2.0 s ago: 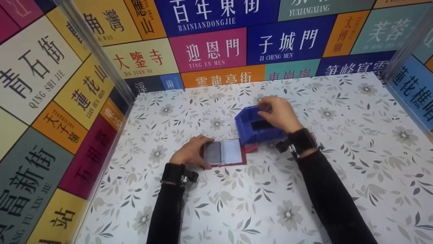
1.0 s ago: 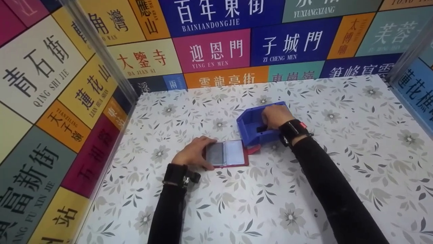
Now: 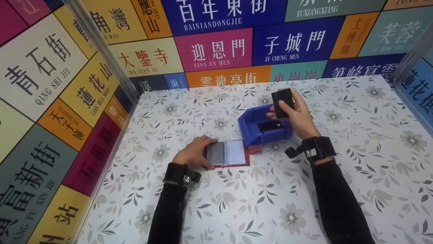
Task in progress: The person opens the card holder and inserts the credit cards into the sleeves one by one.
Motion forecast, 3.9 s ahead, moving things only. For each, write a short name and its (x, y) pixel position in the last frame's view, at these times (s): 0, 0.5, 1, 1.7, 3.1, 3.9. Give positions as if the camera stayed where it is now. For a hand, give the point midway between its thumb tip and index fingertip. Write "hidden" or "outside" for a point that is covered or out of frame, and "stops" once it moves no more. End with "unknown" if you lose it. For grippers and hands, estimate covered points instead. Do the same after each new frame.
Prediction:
black credit card: (283, 103) (285, 104) (281, 106) (281, 101) (243, 123) (232, 147)
right hand: (284, 92) (285, 89) (285, 96) (289, 92) (250, 113) (238, 134)

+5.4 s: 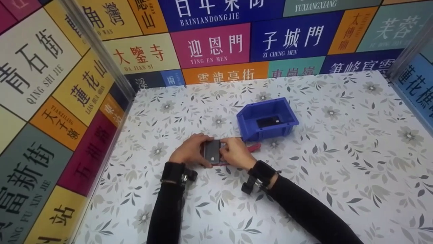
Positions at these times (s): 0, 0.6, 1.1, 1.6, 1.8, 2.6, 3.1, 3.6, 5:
black credit card: (268, 121) (268, 121) (268, 121) (265, 125) (264, 128) (262, 107) (291, 100) (281, 106) (212, 126)
left hand: (217, 150) (216, 150) (216, 149) (217, 150) (217, 150) (217, 149) (217, 150) (217, 148) (213, 124)
right hand: (223, 143) (221, 145) (272, 107) (273, 119) (277, 120) (267, 106) (296, 88) (290, 91) (241, 150)

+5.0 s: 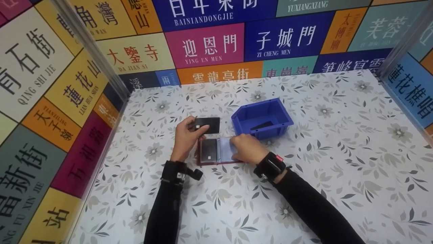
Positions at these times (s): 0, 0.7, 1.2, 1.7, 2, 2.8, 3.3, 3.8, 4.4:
black credit card: (208, 125) (209, 136) (212, 143) (217, 149) (220, 148) (229, 151) (228, 150) (228, 150) (214, 147)
left hand: (208, 123) (212, 127) (217, 132) (221, 139) (222, 137) (231, 142) (217, 144) (212, 146) (212, 145)
right hand: (236, 149) (240, 154) (240, 154) (240, 153) (240, 153) (235, 150) (232, 147) (230, 145) (222, 136)

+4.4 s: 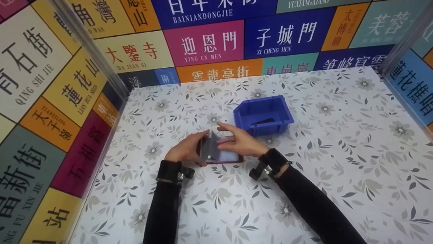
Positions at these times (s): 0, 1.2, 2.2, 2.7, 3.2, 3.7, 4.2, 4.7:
red card holder: (221, 152) (221, 150) (220, 151) (225, 153) (226, 153) (232, 154) stops
left hand: (212, 144) (213, 147) (213, 146) (223, 143) (222, 143) (235, 143) (242, 150) (239, 155)
right hand: (222, 134) (258, 112) (266, 103) (259, 109) (244, 141) (246, 152) (247, 152) (251, 148)

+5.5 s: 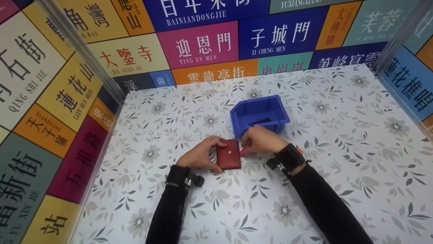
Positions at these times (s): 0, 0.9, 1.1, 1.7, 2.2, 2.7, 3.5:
right hand: (247, 149) (232, 148) (232, 147) (234, 146) (233, 147) (233, 147) (240, 150)

